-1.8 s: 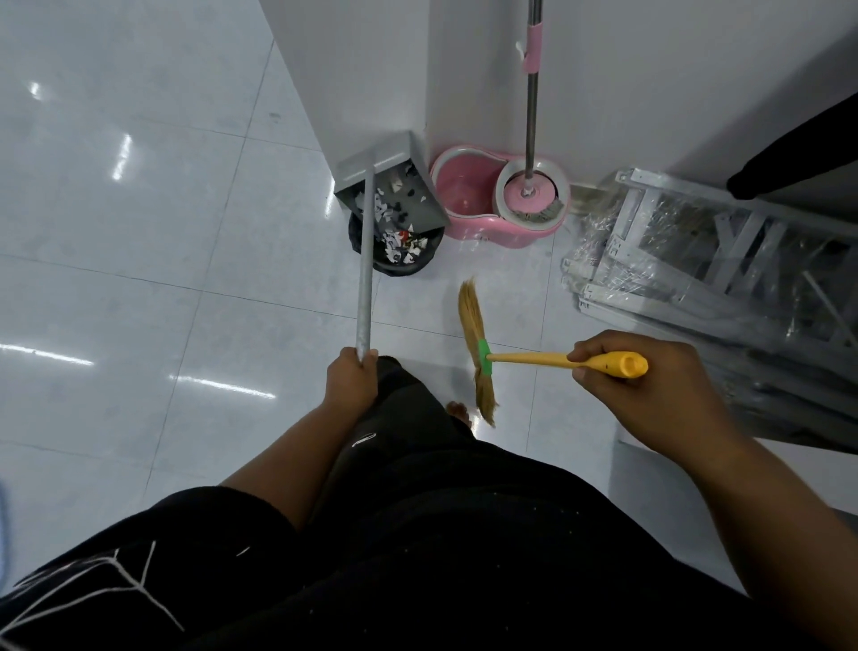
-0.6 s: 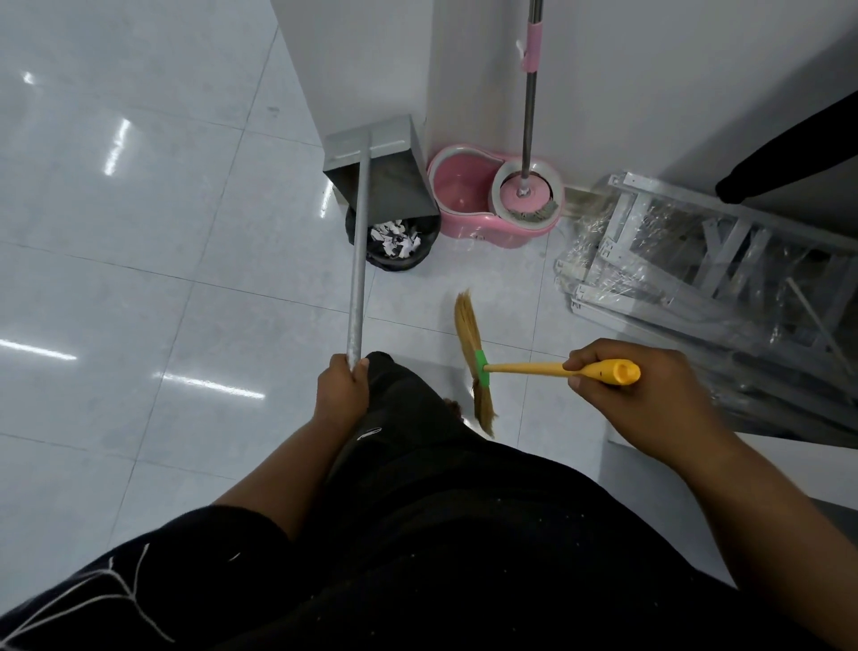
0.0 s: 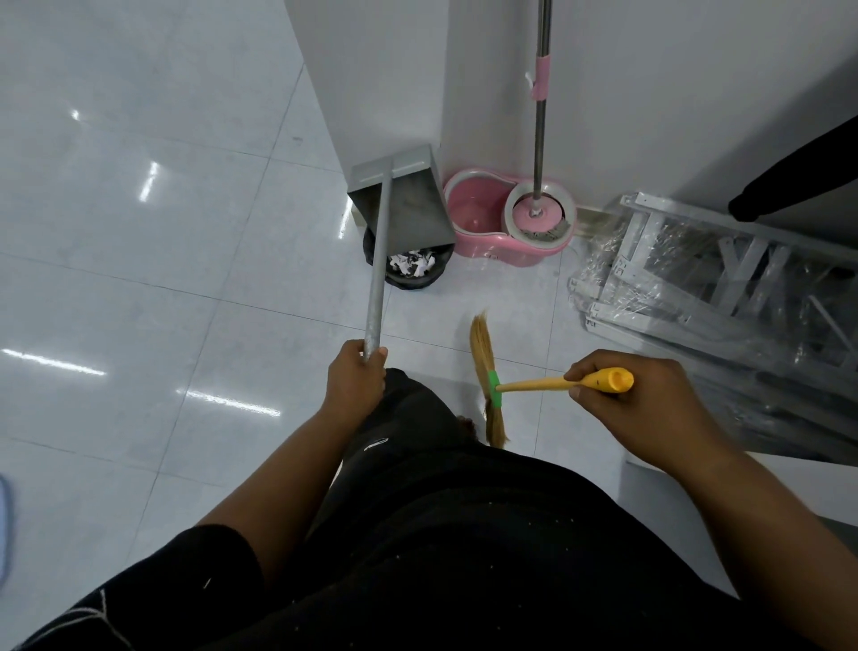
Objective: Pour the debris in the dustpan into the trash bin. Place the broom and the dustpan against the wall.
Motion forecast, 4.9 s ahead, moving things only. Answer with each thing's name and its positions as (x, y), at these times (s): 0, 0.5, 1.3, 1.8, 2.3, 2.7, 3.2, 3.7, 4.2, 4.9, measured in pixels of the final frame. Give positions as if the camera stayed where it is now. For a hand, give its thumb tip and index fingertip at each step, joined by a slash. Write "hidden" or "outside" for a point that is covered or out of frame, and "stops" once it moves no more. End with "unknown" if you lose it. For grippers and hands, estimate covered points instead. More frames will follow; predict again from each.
gray long-handled dustpan: (397, 204) (401, 196) (401, 294) (331, 308) (277, 328) (254, 404) (206, 579) outside outside outside
straw broom with yellow handle: (501, 388) (497, 384) (494, 355) (437, 321) (366, 296) (318, 318) (232, 444) (130, 609) outside outside
left hand: (382, 344)/(375, 347) (390, 336)/(371, 321) (370, 145)/(363, 149) (267, 197)/(259, 208) (187, 264)/(181, 274) (117, 394)/(109, 401) outside outside outside outside
right hand: (574, 388)/(569, 386) (578, 383)/(571, 381) (566, 333)/(559, 327) (456, 225)/(446, 212) (351, 184)/(337, 170) (235, 202)/(218, 196) outside outside outside outside

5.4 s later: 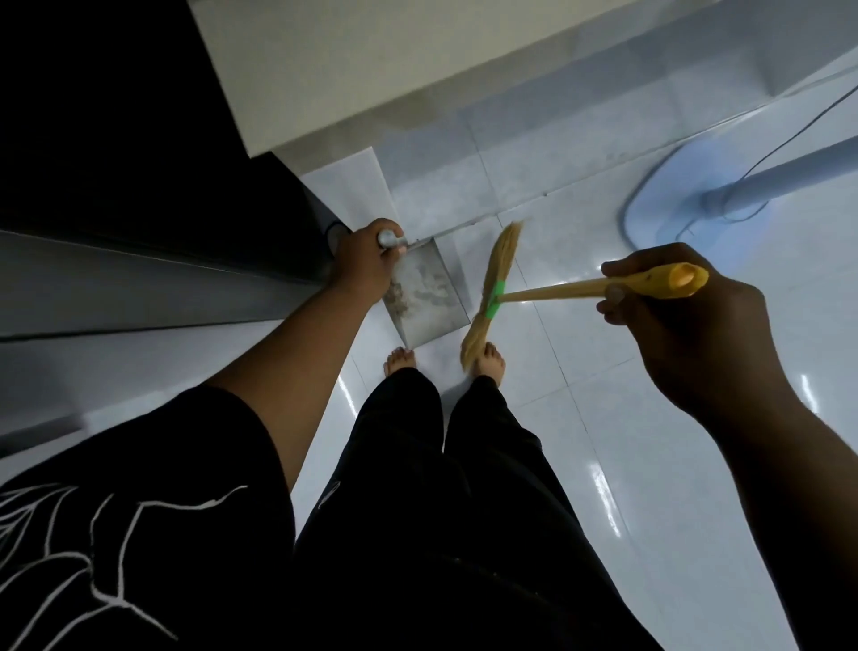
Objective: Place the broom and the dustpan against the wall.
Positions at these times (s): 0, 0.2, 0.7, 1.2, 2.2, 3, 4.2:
gray long-handled dustpan: (424, 290) (422, 286) (415, 281) (412, 275) (407, 286) stops
straw broom with yellow handle: (503, 298) (499, 293) (468, 292) (445, 278) (448, 285) stops
left hand: (398, 245)/(397, 238) (392, 242)/(394, 236) (387, 232)/(391, 226) (405, 238)/(403, 226) (365, 189)/(345, 171) (209, 118)/outside (239, 443)/(77, 416)
right hand: (616, 290)/(618, 272) (599, 261)/(601, 248) (477, 187)/(499, 188) (397, 143)/(420, 144) (422, 131)/(446, 96) (360, 2)/outside (323, 302)/(270, 128)

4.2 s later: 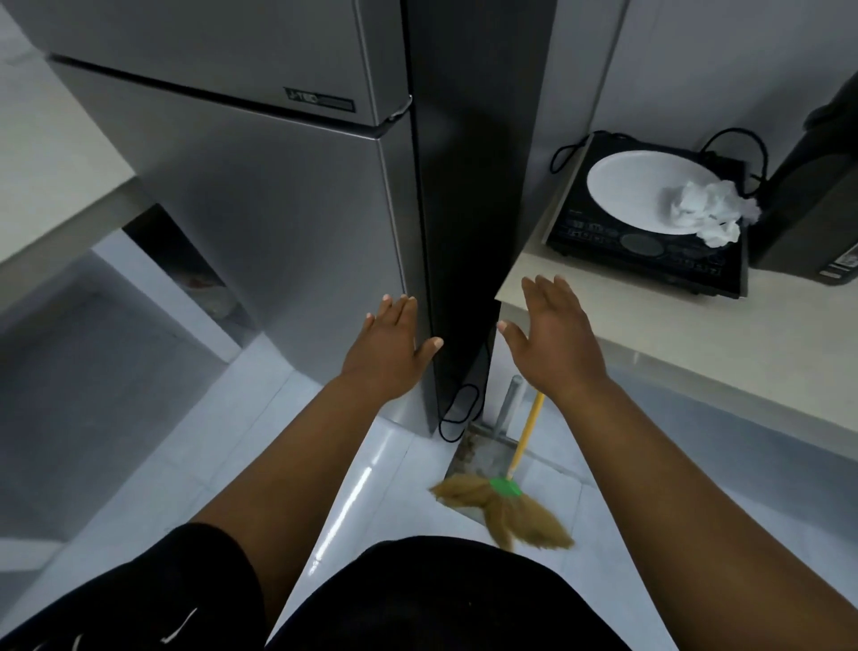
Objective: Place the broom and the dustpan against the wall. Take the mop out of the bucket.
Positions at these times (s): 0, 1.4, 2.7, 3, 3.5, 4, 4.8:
left hand: (436, 336)/(409, 295) outside unknown
right hand: (504, 318)/(530, 279) outside outside unknown

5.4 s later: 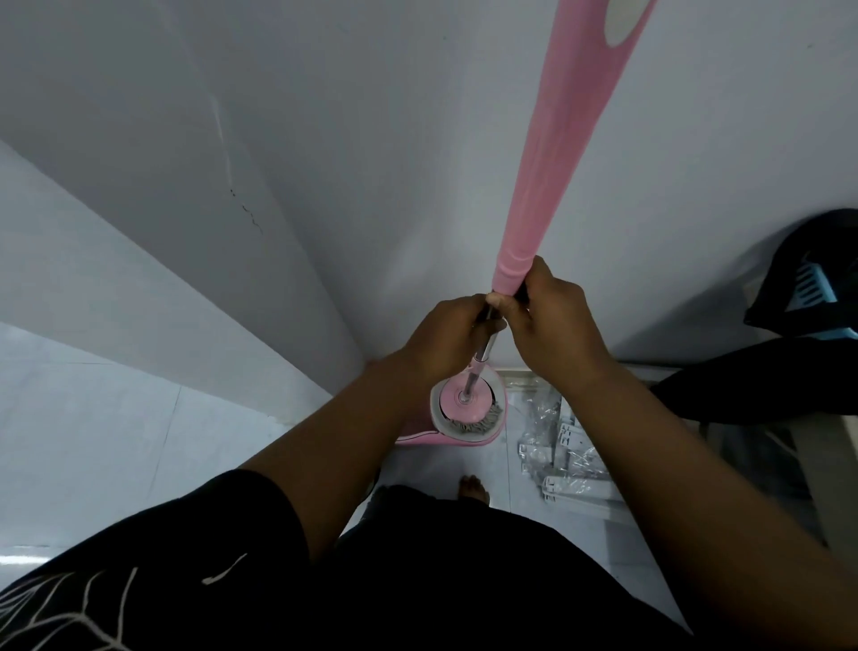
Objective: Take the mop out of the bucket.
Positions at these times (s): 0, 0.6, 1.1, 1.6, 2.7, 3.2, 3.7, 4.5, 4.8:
pink spin mop: (500, 295) (496, 231) (455, 250) (380, 294) outside hidden hidden outside outside
left hand: (495, 317)/(495, 319) (496, 252)/(496, 262) (458, 289)/(451, 294) (403, 326)/(397, 322) outside outside outside outside outside
right hand: (493, 291)/(509, 279) (487, 195)/(511, 190) (438, 222)/(460, 215) (342, 274)/(354, 255) unknown

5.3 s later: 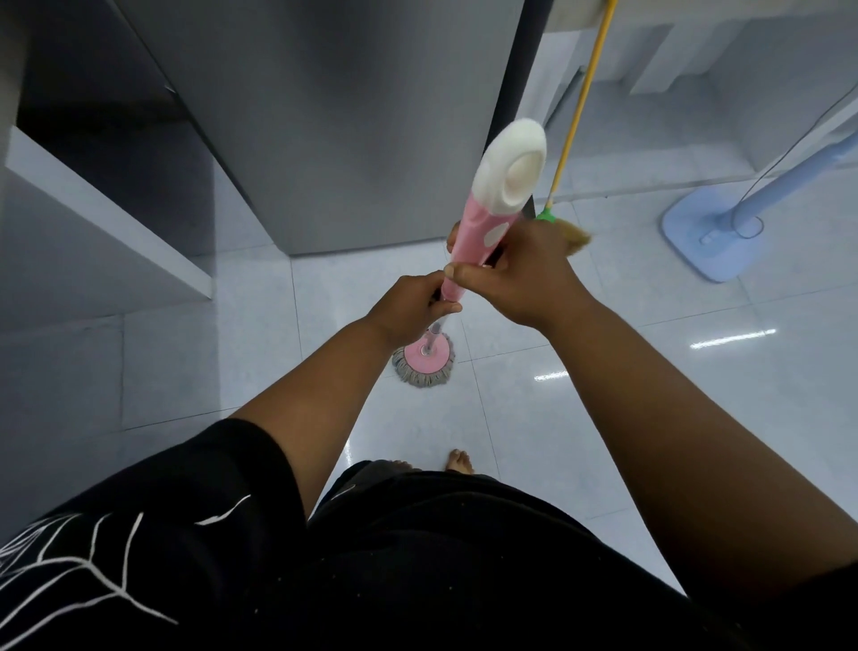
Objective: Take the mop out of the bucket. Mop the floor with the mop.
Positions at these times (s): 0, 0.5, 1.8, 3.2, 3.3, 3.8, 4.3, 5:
pink spin mop: (453, 291) (447, 311) (485, 359) (525, 479) (515, 465) (417, 368) (376, 350) (347, 384)
left hand: (456, 305)/(450, 302) (450, 327)/(441, 320) (489, 372)/(489, 356) (502, 461)/(499, 452) (496, 449)/(494, 440) (417, 370)/(416, 360) (377, 358)/(381, 344) (352, 383)/(354, 369)
right hand: (451, 264)/(460, 244) (444, 273)/(457, 252) (512, 378)/(519, 351) (604, 599)/(591, 541) (595, 574)/(582, 519) (461, 431)/(454, 391) (405, 423)/(398, 377) (388, 447)/(380, 427)

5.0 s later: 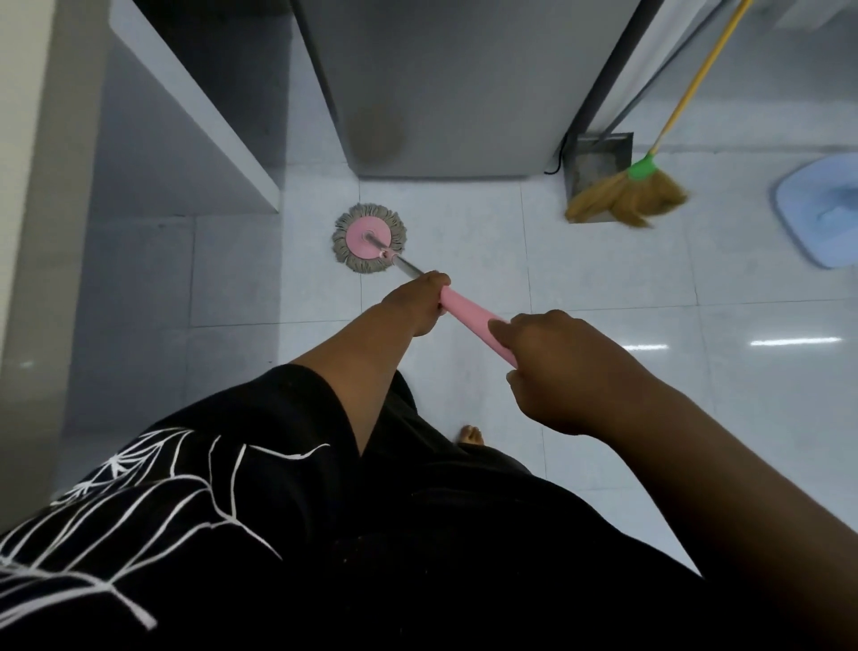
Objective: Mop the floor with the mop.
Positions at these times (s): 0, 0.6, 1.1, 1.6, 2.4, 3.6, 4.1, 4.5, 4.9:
pink spin mop: (449, 297) (303, 143) (296, 165) (295, 156) outside outside outside outside (218, 17)
left hand: (441, 303)/(443, 289) (325, 177)/(327, 169) (317, 195)/(325, 184) (317, 188)/(322, 160) (211, 36)/(219, 23) (231, 42)/(236, 32) unknown
right hand: (511, 361)/(502, 339) (311, 154)/(307, 135) (290, 192)/(288, 150) (291, 176)/(291, 147) outside outside outside outside outside

